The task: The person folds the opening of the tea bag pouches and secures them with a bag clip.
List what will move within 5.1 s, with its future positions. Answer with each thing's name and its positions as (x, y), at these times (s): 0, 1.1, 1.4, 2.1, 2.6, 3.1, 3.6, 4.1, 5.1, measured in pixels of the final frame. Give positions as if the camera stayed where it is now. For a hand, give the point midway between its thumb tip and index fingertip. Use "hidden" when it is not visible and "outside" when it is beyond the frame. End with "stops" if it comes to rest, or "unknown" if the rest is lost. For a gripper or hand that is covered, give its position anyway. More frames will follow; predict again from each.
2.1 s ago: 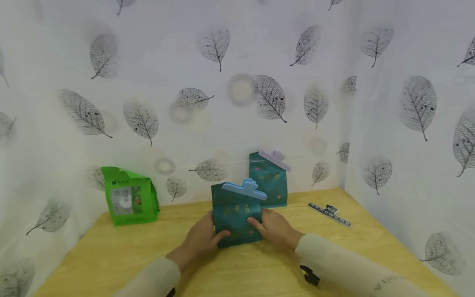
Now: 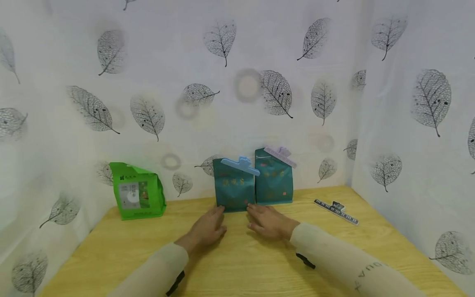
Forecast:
bright green tea pouch: (139, 193) (139, 193) (139, 193) (140, 192) (139, 196) (144, 200) (151, 201) (160, 206) (179, 207)
left hand: (224, 218) (160, 211) (131, 214) (117, 209) (122, 211) (127, 215) (135, 218) (142, 220) (161, 223)
right hand: (247, 217) (256, 205) (256, 203) (254, 204) (255, 208) (254, 206) (254, 207) (252, 208) (243, 209)

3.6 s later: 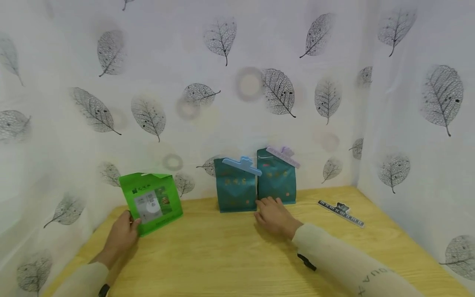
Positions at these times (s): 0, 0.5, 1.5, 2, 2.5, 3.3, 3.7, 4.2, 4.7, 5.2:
bright green tea pouch: (152, 202) (160, 207) (179, 208) (194, 210) (212, 210) (224, 210) (232, 210) (240, 215) stops
left hand: (136, 219) (144, 221) (162, 224) (177, 224) (194, 223) (208, 222) (215, 224) (222, 227) stops
right hand: (256, 208) (254, 209) (244, 210) (238, 212) (236, 212) (248, 216) (255, 217) (262, 216) stops

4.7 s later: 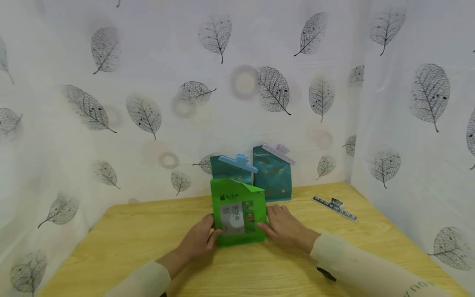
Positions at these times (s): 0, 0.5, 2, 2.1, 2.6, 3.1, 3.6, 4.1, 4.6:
left hand: (221, 227) (221, 225) (218, 188) (218, 180) (244, 187) (245, 190) (243, 188) (240, 186) (244, 191)
right hand: (260, 217) (259, 216) (261, 186) (260, 182) (250, 189) (249, 194) (261, 200) stops

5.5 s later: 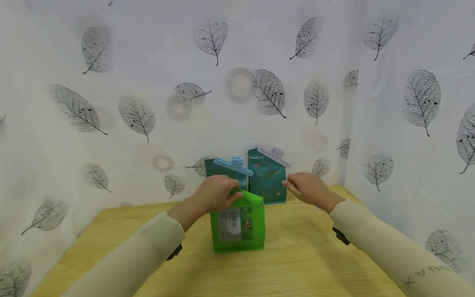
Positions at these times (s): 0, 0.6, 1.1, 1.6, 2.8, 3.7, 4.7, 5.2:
black and white bag clip: (330, 210) (330, 210) (328, 212) (327, 216) (312, 216) (299, 215) (285, 217) (275, 191)
right hand: (288, 189) (322, 197) (328, 210) (327, 215) (309, 211) (295, 211) (280, 216) (273, 190)

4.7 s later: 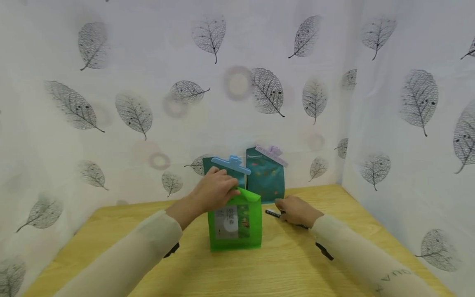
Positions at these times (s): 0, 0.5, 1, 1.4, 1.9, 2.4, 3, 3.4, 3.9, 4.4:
bright green tea pouch: (235, 219) (235, 219) (235, 219) (235, 219) (235, 219) (236, 218) (235, 217) (235, 217) (235, 216) (246, 205)
black and white bag clip: (283, 216) (273, 189) (258, 187) (252, 189) (246, 190) (245, 188) (246, 189) (246, 189) (247, 188) (258, 178)
left hand: (237, 194) (238, 194) (236, 194) (235, 196) (236, 197) (228, 191) (217, 194) (221, 219) (219, 233) (230, 221)
right hand: (278, 215) (271, 188) (260, 184) (254, 188) (246, 186) (258, 196) (256, 209) (252, 223) (251, 224) (260, 215)

